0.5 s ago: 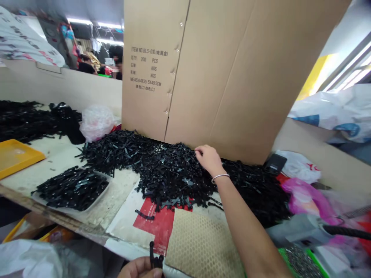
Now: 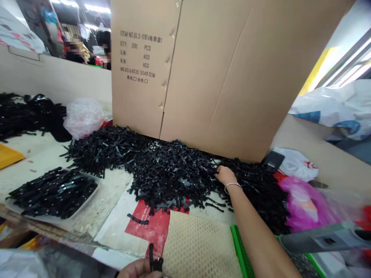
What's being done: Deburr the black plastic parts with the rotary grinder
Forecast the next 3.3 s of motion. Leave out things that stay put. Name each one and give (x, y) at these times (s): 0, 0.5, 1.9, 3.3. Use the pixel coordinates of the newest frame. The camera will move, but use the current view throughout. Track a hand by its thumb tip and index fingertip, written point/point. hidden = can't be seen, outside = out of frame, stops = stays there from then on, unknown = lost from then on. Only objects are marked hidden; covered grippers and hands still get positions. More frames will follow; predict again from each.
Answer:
black plastic multi-arm assembly: hidden (149, 247) outside (137, 270)
right hand: (218, 175)/(217, 172) (221, 174)/(221, 174) (140, 226)/(138, 225) (167, 208)/(164, 197)

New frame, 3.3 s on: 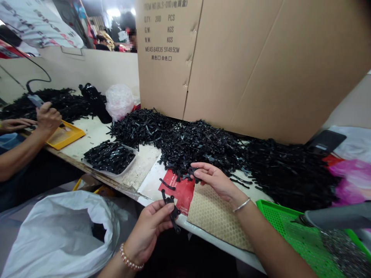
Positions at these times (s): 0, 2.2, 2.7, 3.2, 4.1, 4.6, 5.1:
gray corded rotary tool: (336, 217) (336, 217) (336, 217) (336, 217) outside (367, 234) (364, 233)
black plastic multi-arm assembly: (172, 210) (168, 217) (180, 226) (202, 220) (255, 216) stops
black plastic cross piece: (194, 175) hidden (178, 198) stops
left hand: (176, 204)/(173, 206) (167, 221)/(176, 210) (183, 222)/(179, 219) (208, 217)/(203, 215) (261, 216)/(258, 216) stops

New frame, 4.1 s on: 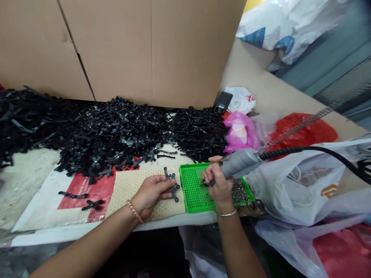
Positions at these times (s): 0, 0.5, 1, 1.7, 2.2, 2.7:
gray corded rotary tool: (233, 166) (231, 166) (229, 166) (229, 166) (214, 145) (213, 146)
right hand: (212, 163)/(211, 161) (211, 164)/(210, 162) (210, 164)/(210, 162) (210, 164)/(210, 160) (193, 146)/(189, 144) (189, 147)/(188, 145)

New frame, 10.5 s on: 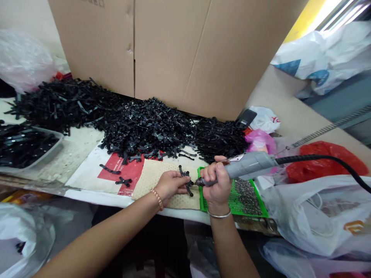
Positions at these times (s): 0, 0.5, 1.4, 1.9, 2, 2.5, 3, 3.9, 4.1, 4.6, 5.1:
gray corded rotary tool: (241, 168) (240, 169) (245, 169) (257, 183) (256, 184) (255, 184) (254, 184) (234, 159) (233, 158) (232, 159) (230, 160)
right hand: (219, 163)/(216, 160) (215, 165)/(214, 162) (217, 168)/(215, 159) (234, 178)/(235, 175) (233, 178)/(235, 175) (233, 179)/(235, 176) (231, 179)/(232, 176) (215, 155)/(213, 152) (214, 155)/(213, 151) (213, 155)/(212, 152) (209, 157)/(209, 154)

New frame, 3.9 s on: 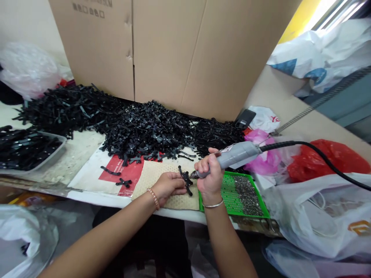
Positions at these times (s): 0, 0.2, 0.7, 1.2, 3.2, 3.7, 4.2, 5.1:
curved black plastic strip: (111, 172) (111, 172) (111, 172) (111, 172) (111, 172) (111, 172) (99, 156) (121, 185)
curved black plastic strip: (185, 158) (185, 158) (185, 158) (185, 158) (185, 158) (185, 158) (185, 158) (175, 152)
left hand: (190, 185)/(188, 181) (190, 185)/(189, 181) (188, 185)/(189, 181) (188, 185)/(189, 182) (20, 139)/(32, 127) (78, 161)/(92, 153) (106, 163)/(104, 160) (119, 186)/(123, 184)

